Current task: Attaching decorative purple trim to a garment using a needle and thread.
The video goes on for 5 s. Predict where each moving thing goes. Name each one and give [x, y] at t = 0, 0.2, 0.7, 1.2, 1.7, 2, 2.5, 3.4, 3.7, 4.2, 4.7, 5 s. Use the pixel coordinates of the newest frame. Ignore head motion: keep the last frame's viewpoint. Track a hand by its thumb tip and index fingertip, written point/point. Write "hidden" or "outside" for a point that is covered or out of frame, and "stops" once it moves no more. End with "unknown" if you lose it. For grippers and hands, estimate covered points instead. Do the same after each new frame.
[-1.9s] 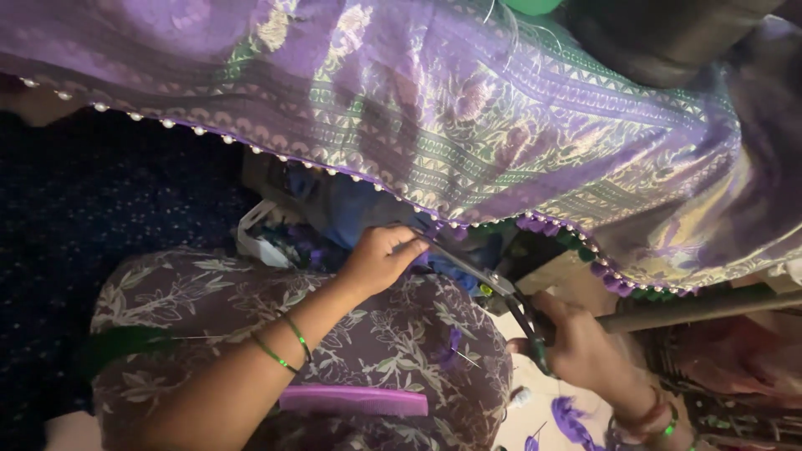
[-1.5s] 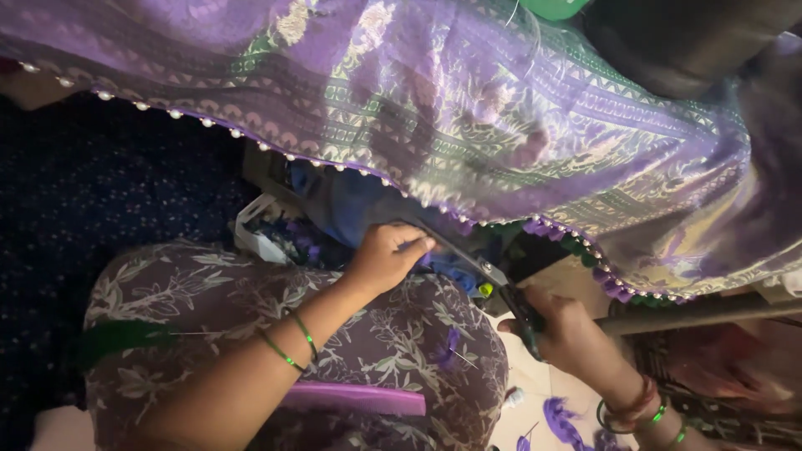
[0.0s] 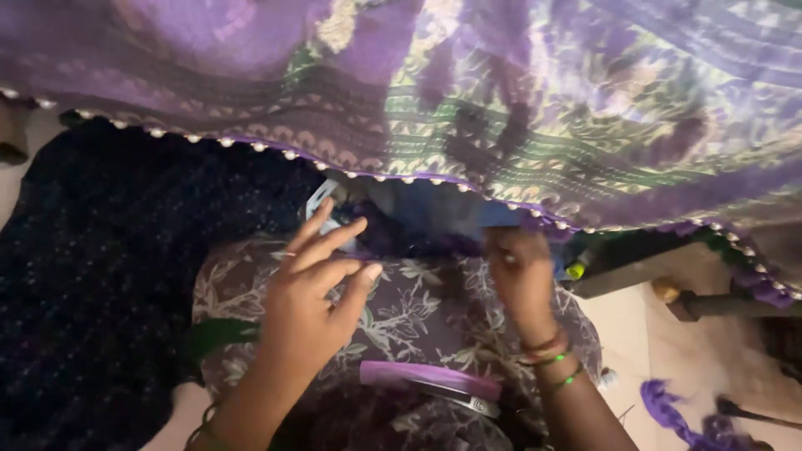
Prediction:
purple saree with beaded edge: [489, 94] [489, 94] [489, 94] [489, 94] [489, 94] [489, 94] [489, 94] [489, 94] [489, 94] [508, 83] [536, 76] [507, 88]
purple tassel thread bundle: [526, 225] [501, 249] [430, 299] [350, 286] [369, 271] [379, 251] [372, 251] [461, 291] [493, 306] [568, 349] [532, 274] [502, 265]
left hand: [377, 271]/[360, 274] [388, 278]/[379, 279] [414, 294]/[411, 285] [336, 277]/[338, 272] [347, 270]/[346, 264] [361, 263]/[358, 257] [355, 267]/[352, 260] [461, 330]/[463, 293] [450, 324]/[442, 321] [527, 223]/[522, 234] [495, 214]/[502, 216] [509, 249]/[510, 241]
right hand: [492, 243]/[492, 235] [508, 254]/[515, 246] [426, 279]/[419, 261] [417, 275]/[414, 272] [416, 244]/[412, 238] [409, 223]/[411, 221] [552, 221]/[555, 213] [462, 322]/[462, 311] [595, 288]/[589, 280] [646, 330]/[645, 322] [549, 294]/[551, 287] [519, 258]/[515, 261]

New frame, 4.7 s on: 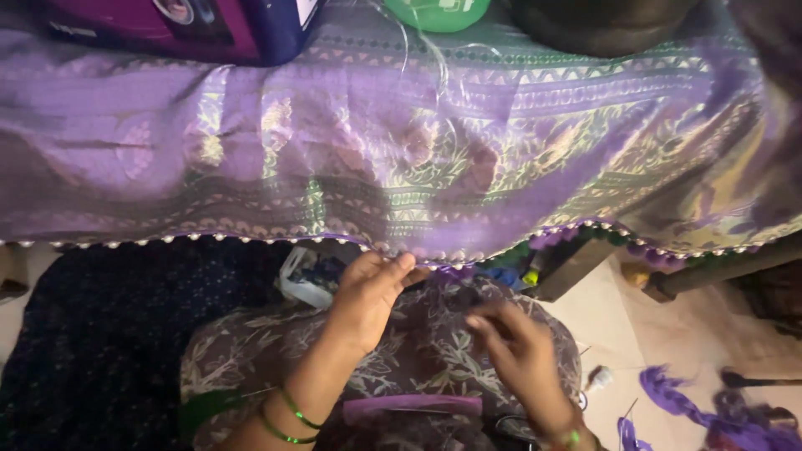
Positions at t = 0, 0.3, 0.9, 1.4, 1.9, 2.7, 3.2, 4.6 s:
purple saree with beaded edge: [370, 150] [363, 158] [368, 168] [350, 173] [340, 179] [368, 177] [355, 174] [359, 167]
purple tassel thread bundle: [456, 303] [441, 297] [454, 310] [452, 308] [423, 315] [447, 299] [419, 328] [421, 301]
left hand: [402, 258]/[410, 259] [423, 286]/[424, 278] [422, 301]/[423, 287] [420, 304]/[423, 290] [409, 288]/[421, 302] [435, 311]/[433, 314] [423, 294]/[447, 301] [418, 302]/[433, 304]
right hand: [474, 320]/[477, 312] [454, 287]/[451, 291] [466, 305]/[463, 309] [457, 303]/[461, 298] [439, 303]/[442, 280] [458, 310]/[457, 292] [476, 305]/[478, 299] [443, 279]/[422, 284]

